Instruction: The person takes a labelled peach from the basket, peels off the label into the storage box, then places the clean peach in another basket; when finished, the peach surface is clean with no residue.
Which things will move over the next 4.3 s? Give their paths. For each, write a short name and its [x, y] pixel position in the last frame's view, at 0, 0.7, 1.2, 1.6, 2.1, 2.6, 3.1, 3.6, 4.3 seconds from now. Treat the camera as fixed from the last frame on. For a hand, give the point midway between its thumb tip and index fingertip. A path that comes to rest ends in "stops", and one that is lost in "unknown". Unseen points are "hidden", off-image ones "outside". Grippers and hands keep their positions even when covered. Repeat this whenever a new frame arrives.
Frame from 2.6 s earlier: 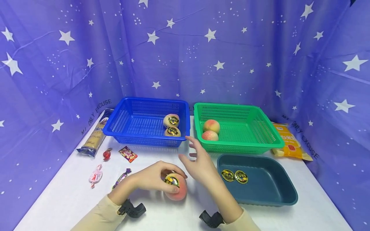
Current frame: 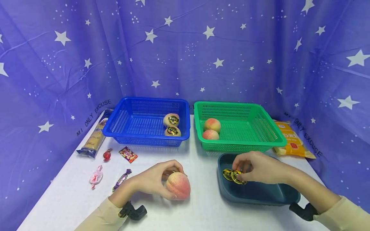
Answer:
pink peach: [178, 186] [178, 186] [178, 186] [178, 186] [178, 187] [195, 183] [224, 158] [230, 140] [231, 122]
round black and gold label: [237, 177] [237, 192] stops
left hand: [188, 185] [188, 186] [187, 185] [187, 185] [188, 186] [204, 182] [233, 156] [241, 138] [241, 118]
right hand: [242, 176] [241, 189] [246, 170] [267, 140] [282, 134] stops

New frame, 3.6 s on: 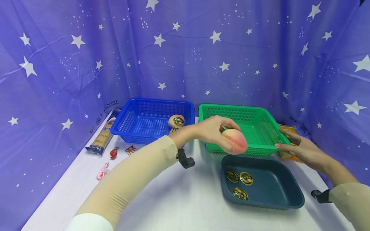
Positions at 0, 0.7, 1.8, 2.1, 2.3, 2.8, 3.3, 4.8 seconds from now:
pink peach: [234, 142] [235, 124] [232, 137] stops
left hand: [245, 140] [246, 120] [250, 132] [243, 127] [235, 123] [209, 113] [195, 113] [187, 118]
right hand: [288, 137] [289, 136] [289, 137] [287, 137] [282, 136] [251, 135] [217, 134] [195, 133]

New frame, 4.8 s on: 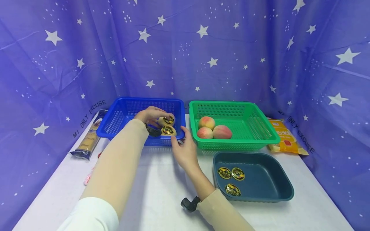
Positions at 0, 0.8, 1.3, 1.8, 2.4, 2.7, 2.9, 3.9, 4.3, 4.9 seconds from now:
pale speckled peach: [166, 120] [161, 117] [159, 119] [158, 154] [167, 179] [167, 179] stops
round black and gold label: [169, 119] [163, 116] [160, 118] [158, 156] [167, 181] [167, 179] [166, 177] [168, 174] [169, 176] [214, 168]
left hand: [177, 116] [172, 112] [167, 113] [166, 148] [175, 173] [177, 170] [177, 169] [177, 173] stops
right hand: [185, 131] [185, 130] [185, 130] [185, 130] [185, 130] [185, 131] [187, 138] [173, 173] [180, 173] [222, 164]

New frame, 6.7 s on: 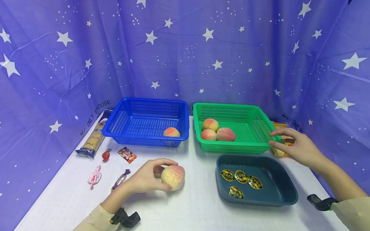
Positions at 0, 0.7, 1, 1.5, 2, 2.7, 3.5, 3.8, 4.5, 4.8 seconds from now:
pale speckled peach: [172, 178] [173, 178] [184, 181] [222, 163] [234, 134] [238, 124] [249, 137] [249, 139] [243, 138] [243, 138]
left hand: [182, 176] [183, 176] [194, 180] [231, 161] [245, 132] [250, 121] [263, 134] [264, 135] [230, 116] [211, 110]
right hand: [277, 140] [286, 136] [284, 135] [283, 135] [283, 135] [284, 135] [283, 135] [283, 135] [262, 134] [244, 136]

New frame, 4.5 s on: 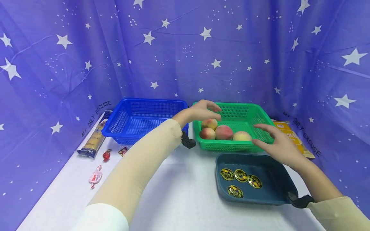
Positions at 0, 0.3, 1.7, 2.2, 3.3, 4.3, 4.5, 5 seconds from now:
yellow peach: [171, 132] [171, 132] [168, 130] [168, 130] [165, 132] [176, 181] [175, 180] [174, 178]
round black and gold label: hidden hidden hidden hidden [169, 131] [181, 184] [181, 183] [179, 176]
left hand: [229, 114] [209, 109] [184, 134] [183, 133] [172, 126] [186, 176] [186, 174] [183, 170]
right hand: [260, 133] [242, 135] [188, 130] [188, 129] [188, 130] [188, 129] [188, 132] [186, 171]

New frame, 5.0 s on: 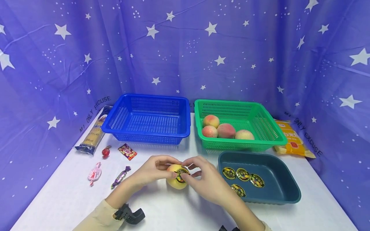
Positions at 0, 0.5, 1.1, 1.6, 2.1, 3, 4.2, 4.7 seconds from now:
yellow peach: [177, 176] [177, 175] [177, 174] [178, 174] [178, 174] [179, 175] [205, 143] [212, 129]
round black and gold label: [182, 175] [181, 172] [205, 171] [240, 180] [254, 192] stops
left hand: [186, 169] [186, 173] [186, 173] [186, 172] [186, 173] [188, 174] [214, 141] [223, 125]
right hand: [189, 170] [190, 171] [216, 168] [249, 175] [264, 185] [282, 133] [285, 133] [286, 133]

